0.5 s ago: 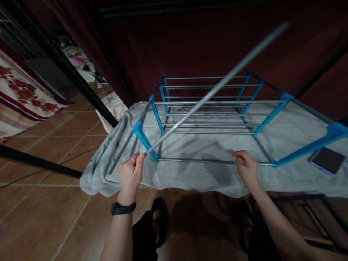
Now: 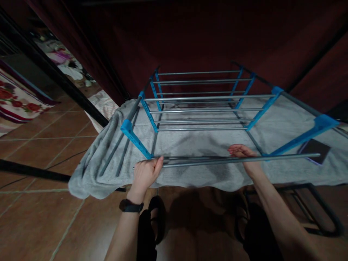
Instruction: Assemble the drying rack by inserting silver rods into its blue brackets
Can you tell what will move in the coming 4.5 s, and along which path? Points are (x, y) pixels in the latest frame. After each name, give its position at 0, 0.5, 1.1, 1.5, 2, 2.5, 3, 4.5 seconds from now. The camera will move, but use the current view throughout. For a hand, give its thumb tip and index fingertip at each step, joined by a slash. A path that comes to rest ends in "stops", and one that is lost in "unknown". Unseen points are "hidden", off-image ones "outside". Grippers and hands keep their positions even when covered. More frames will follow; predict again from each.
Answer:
long silver rod: (223, 161) (228, 164) (220, 157) (221, 160) (217, 161) (215, 159) (209, 155) (206, 155)
left hand: (162, 159)/(157, 169) (176, 152)/(171, 159) (189, 158)/(185, 155) (193, 162)/(196, 159) (197, 164)/(199, 161) (195, 160)/(195, 158) (186, 155)/(186, 154) (172, 148)/(172, 148)
right hand: (234, 152)/(231, 149) (239, 166)/(234, 155) (249, 151)/(247, 153) (250, 155)/(248, 157) (255, 154)/(253, 157) (268, 152)/(269, 154) (285, 157)/(281, 155) (281, 166)/(275, 162)

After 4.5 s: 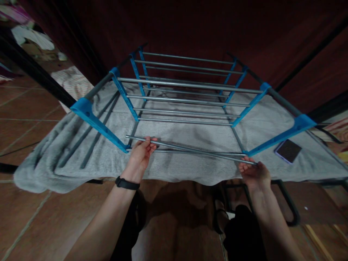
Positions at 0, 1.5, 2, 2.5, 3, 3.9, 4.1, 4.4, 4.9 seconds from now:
long silver rod: (188, 149) (179, 144) (180, 144) (180, 144) (180, 144) (182, 145) (182, 145) (183, 148) (184, 148)
left hand: (151, 140)/(150, 140) (166, 142)/(163, 141) (166, 142)/(161, 144) (166, 141)/(160, 144) (164, 141)/(160, 143) (164, 142)/(162, 142) (168, 144)/(166, 143) (175, 147)/(173, 146) (180, 148)/(180, 147)
right hand: (257, 164)/(253, 160) (220, 154)/(221, 154) (218, 154)/(221, 154) (219, 153)/(221, 153) (222, 152)/(223, 152) (224, 150)/(225, 151) (221, 150)/(223, 151) (216, 151)/(218, 151) (211, 151)/(213, 151)

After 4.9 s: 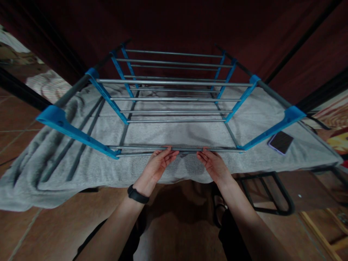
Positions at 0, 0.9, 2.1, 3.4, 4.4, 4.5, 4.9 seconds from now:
long silver rod: (176, 149) (183, 148) (188, 149) (166, 143) (156, 143) (156, 143) (161, 145)
left hand: (172, 150)/(172, 149) (166, 147)/(169, 147) (153, 144)/(157, 145) (152, 139)/(155, 139) (154, 140)/(156, 139) (154, 140)/(157, 139) (163, 143)/(164, 143)
right hand: (204, 150)/(206, 150) (223, 148)/(223, 147) (263, 152)/(253, 147) (229, 153)/(228, 148) (200, 183)/(196, 181) (200, 184)/(195, 180) (206, 186)/(202, 182)

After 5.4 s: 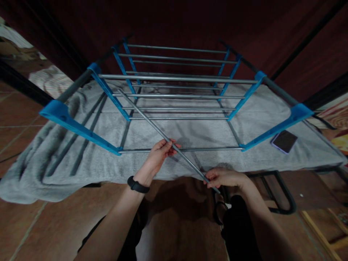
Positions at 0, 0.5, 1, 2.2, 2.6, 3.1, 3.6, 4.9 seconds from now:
long silver rod: (169, 141) (166, 127) (180, 125) (172, 134) (175, 152) (193, 154) (189, 159) (205, 152)
left hand: (174, 143)/(175, 143) (181, 145)/(181, 142) (179, 146)/(183, 143) (173, 160)/(176, 158) (176, 173)/(179, 170) (187, 185)/(190, 181) (185, 176)/(188, 172) (166, 165)/(168, 161)
right hand: (208, 189)/(206, 187) (194, 183)/(191, 181) (199, 162)/(194, 160) (199, 151)/(197, 150) (195, 149)/(194, 148) (205, 143)/(202, 141) (226, 137)/(221, 130) (265, 139)/(262, 139)

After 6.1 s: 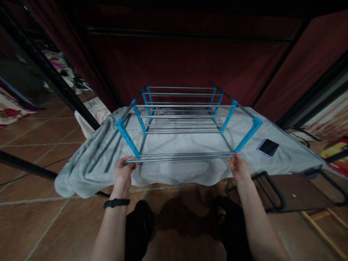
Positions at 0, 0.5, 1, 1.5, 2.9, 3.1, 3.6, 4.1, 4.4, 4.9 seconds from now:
long silver rod: (182, 159) (180, 157) (182, 157) (191, 158) (191, 160) (190, 160) (190, 160) stops
left hand: (135, 163)/(131, 158) (135, 158)/(133, 156) (144, 157)/(143, 155) (166, 160)/(166, 159) (174, 162)/(178, 161) (174, 162)/(179, 161) (171, 162)/(178, 160) (170, 161)/(178, 159) (171, 162)/(177, 161) (173, 161)/(177, 161)
right hand: (236, 151)/(236, 154) (229, 153)/(231, 155) (230, 156)/(231, 156) (223, 156)/(225, 155) (219, 156)/(221, 157) (222, 156)/(223, 155) stops

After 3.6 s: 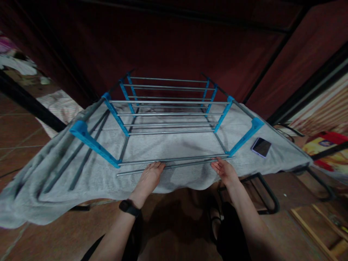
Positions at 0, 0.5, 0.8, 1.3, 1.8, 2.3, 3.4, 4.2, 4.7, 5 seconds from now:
left hand: (158, 172)/(166, 168) (158, 171)/(167, 167) (158, 171)/(166, 169) (161, 170)/(165, 168) (157, 177)/(165, 169) (159, 177)/(165, 169) (150, 180)/(161, 171) (149, 177)/(158, 170) (153, 172)/(161, 166) (152, 175)/(161, 166)
right hand: (217, 159)/(218, 159) (216, 158)/(217, 159) (216, 158)/(218, 161) (217, 159)/(219, 161) (216, 160)/(219, 161) (218, 160)/(221, 162) (222, 164)/(221, 163) (223, 161)/(224, 162) (226, 157)/(227, 159) (228, 154)/(227, 157)

